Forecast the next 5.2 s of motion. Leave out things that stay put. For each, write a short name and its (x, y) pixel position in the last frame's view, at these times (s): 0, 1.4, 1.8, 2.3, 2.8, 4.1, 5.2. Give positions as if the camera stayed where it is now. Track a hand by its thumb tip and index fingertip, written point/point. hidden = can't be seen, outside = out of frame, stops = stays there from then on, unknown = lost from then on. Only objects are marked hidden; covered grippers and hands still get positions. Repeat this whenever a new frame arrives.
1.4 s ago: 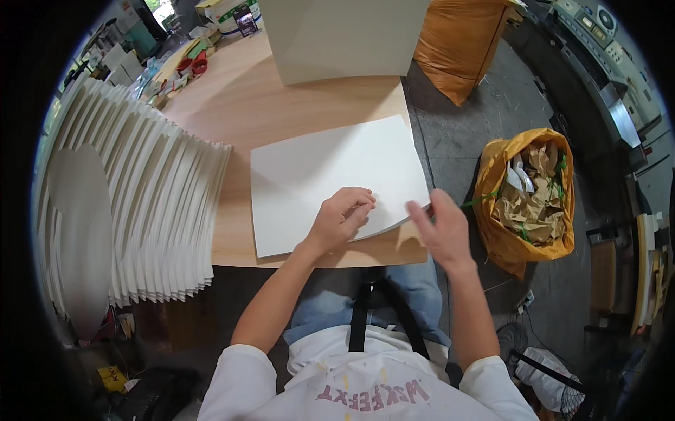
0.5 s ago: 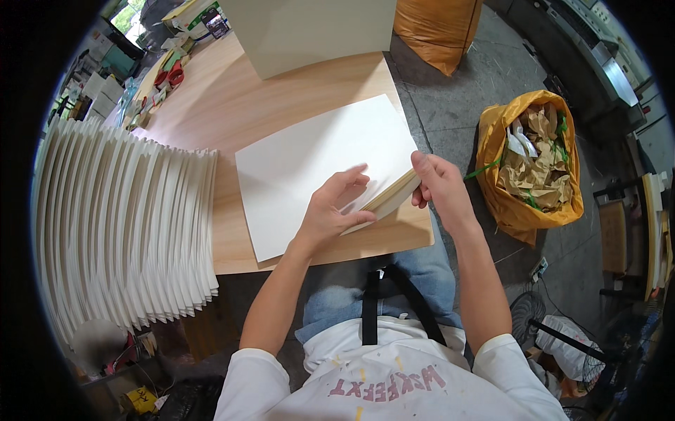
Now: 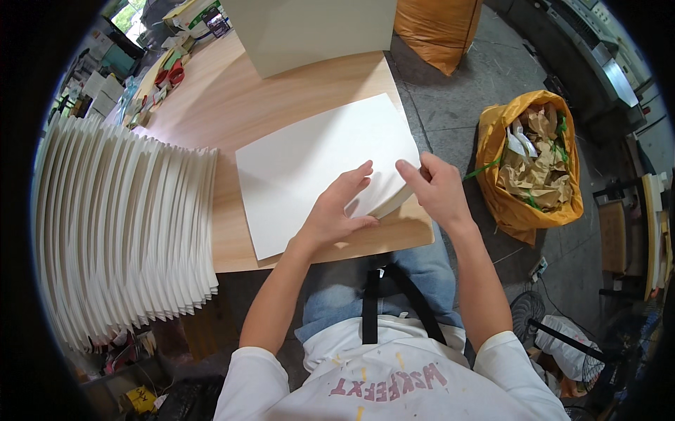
left hand: (380, 227)/(368, 162) (371, 210)/(371, 185) (377, 215)/(379, 187) (368, 197)/(376, 176) (376, 214)/(376, 183) (380, 203)/(387, 175) (381, 219)/(383, 188)
right hand: (403, 160)/(421, 183) (407, 153)/(417, 180) (409, 154)/(419, 181) (411, 156)/(421, 183) (433, 175)/(436, 186) (430, 189)/(439, 205) (410, 160)/(415, 182)

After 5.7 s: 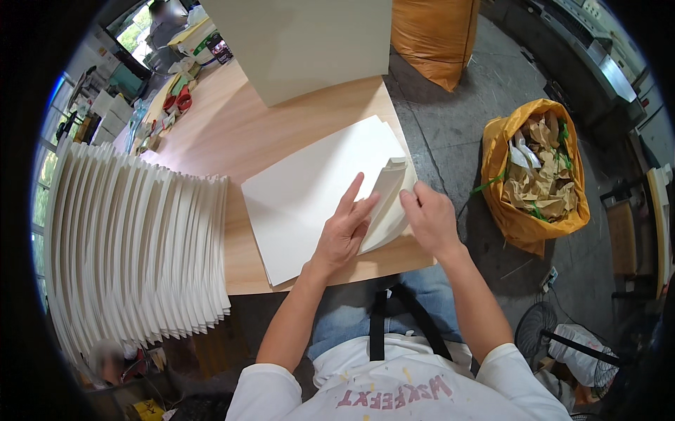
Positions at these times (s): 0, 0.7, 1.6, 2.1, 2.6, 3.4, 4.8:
left hand: (368, 219)/(383, 201) (376, 226)/(383, 205) (382, 229)/(378, 189) (374, 225)/(372, 194) (381, 243)/(376, 206) (379, 236)/(386, 213) (373, 225)/(384, 205)
right hand: (397, 194)/(412, 207) (402, 192)/(411, 209) (404, 192)/(418, 213) (410, 186)/(411, 211) (415, 185)/(413, 209) (410, 188)/(416, 212) (410, 190)/(416, 213)

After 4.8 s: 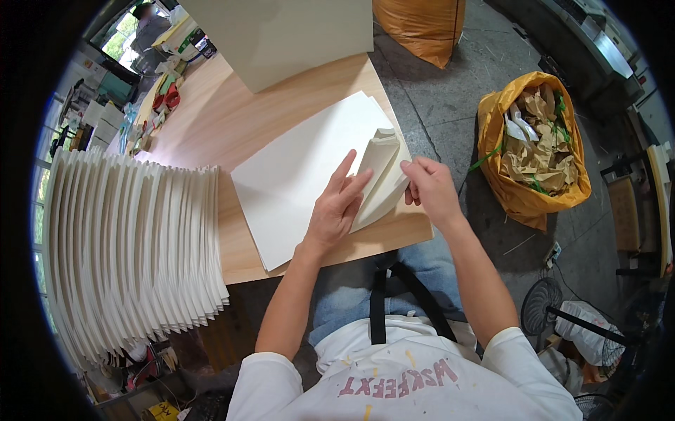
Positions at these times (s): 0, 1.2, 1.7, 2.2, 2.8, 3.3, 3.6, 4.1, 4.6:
left hand: (366, 201)/(375, 179) (383, 210)/(386, 181) (384, 204)/(380, 173) (370, 198)/(389, 184) (385, 218)/(385, 184) (374, 204)/(386, 180) (373, 206)/(385, 188) (377, 208)/(384, 184) (382, 211)/(387, 187)
right hand: (402, 162)/(409, 185) (401, 219)/(391, 202) (426, 194)/(439, 201) (403, 169)/(409, 190) (405, 162)/(405, 188) (401, 179)/(413, 195) (400, 167)/(404, 191) stops

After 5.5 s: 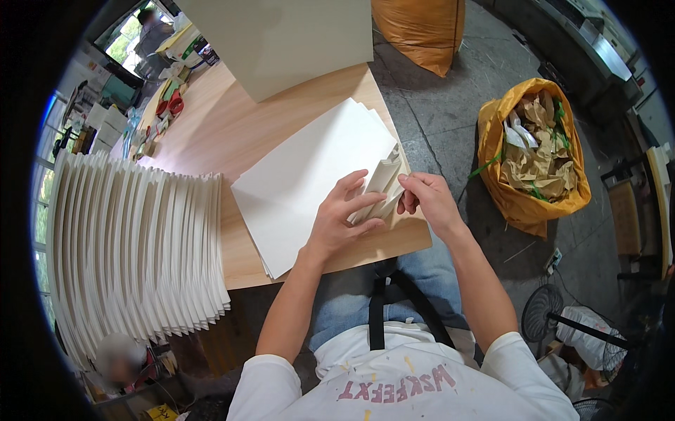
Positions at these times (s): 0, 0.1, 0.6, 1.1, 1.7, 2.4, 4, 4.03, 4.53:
thick batch of white paper sheets: (314, 182) (315, 182) (320, 181) (322, 182) (343, 205) (158, 204) (62, 239) stops
thin batch of white paper sheets: hidden hidden hidden hidden (276, 181) (339, 201) (338, 198) (334, 198) (308, 21)
left hand: (381, 223)/(384, 197) (381, 223)/(384, 196) (382, 229)/(397, 204) (296, 263)/(290, 243) (282, 285)/(303, 281) (130, 359)/(124, 325) (273, 282)/(272, 281) (275, 275)/(271, 271) (212, 124)/(218, 113)
right hand: (401, 175)/(406, 201) (402, 175)/(407, 200) (387, 238)/(382, 225) (374, 267)/(383, 235) (385, 261)/(377, 236) (392, 248)/(374, 219) (428, 209)/(426, 208) (427, 207)/(424, 206) outside

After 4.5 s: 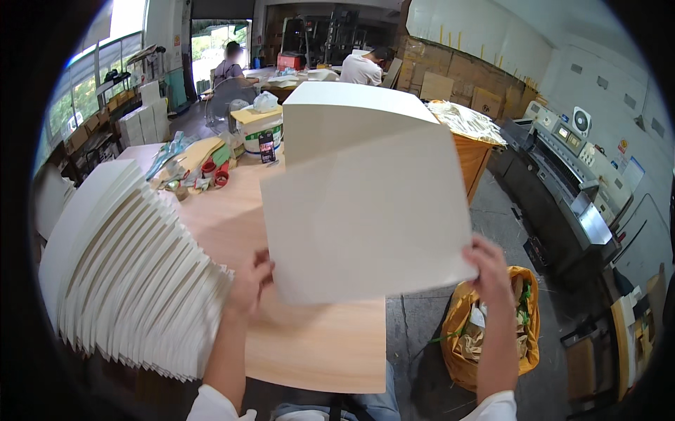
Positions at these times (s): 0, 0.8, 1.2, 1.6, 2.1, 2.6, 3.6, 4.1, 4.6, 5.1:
thin batch of white paper sheets: (367, 219) (358, 102) (359, 103) (360, 100) (359, 100) (358, 101) (362, 96) (360, 97) (362, 119) (377, 160)
tall squared stack of white paper: (353, 121) (353, 121) (353, 121) (353, 121) (353, 121) (353, 121) (353, 168) (353, 171) (353, 205) (353, 271)
left hand: (272, 258)/(275, 247) (284, 86)/(286, 95) (303, 104)/(293, 97) (300, 105)/(289, 98) (298, 105)/(288, 99) (298, 105)/(288, 98) (281, 213)/(286, 218) (283, 218)/(286, 222) (266, 253)/(273, 254) (249, 308)/(258, 298)
right hand: (464, 250)/(455, 240) (437, 114)/(439, 120) (436, 111)/(443, 122) (430, 126)/(436, 127) (427, 125)/(434, 125) (426, 126)/(436, 128) (410, 217)/(400, 218) (412, 223)/(402, 225) (417, 261)/(408, 263) (422, 320)/(410, 314)

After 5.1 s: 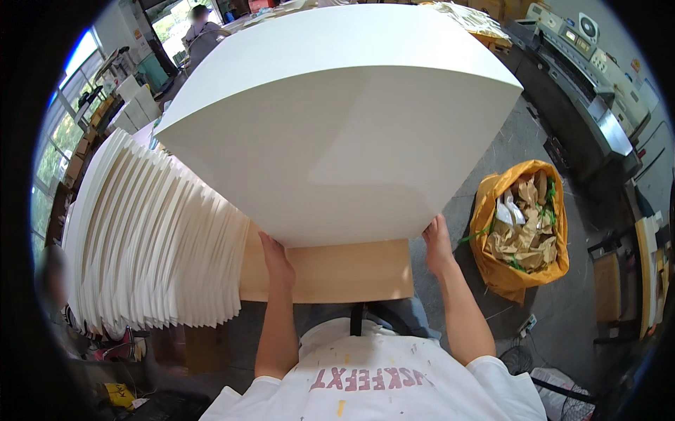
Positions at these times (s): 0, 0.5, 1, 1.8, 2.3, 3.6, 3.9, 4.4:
thin batch of white paper sheets: (343, 40) (362, 40) (408, 58) (408, 58) (408, 58) (324, 56) (326, 36) (322, 26)
tall squared stack of white paper: (346, 158) (348, 157) (333, 145) stops
left hand: (258, 231)/(268, 220) (256, 248)/(264, 238) (255, 263)/(257, 257) (265, 281)/(265, 266) (282, 270)/(286, 265) (371, 59)/(375, 61) (373, 60)/(388, 51) (393, 102)/(398, 42)
right hand: (437, 209)/(426, 206) (450, 258)/(440, 256) (413, 350)/(403, 357) (421, 311)/(412, 319) (414, 304)/(407, 314) (503, 82)/(532, 129) (496, 3)/(523, 56) (517, 1)/(537, 43)

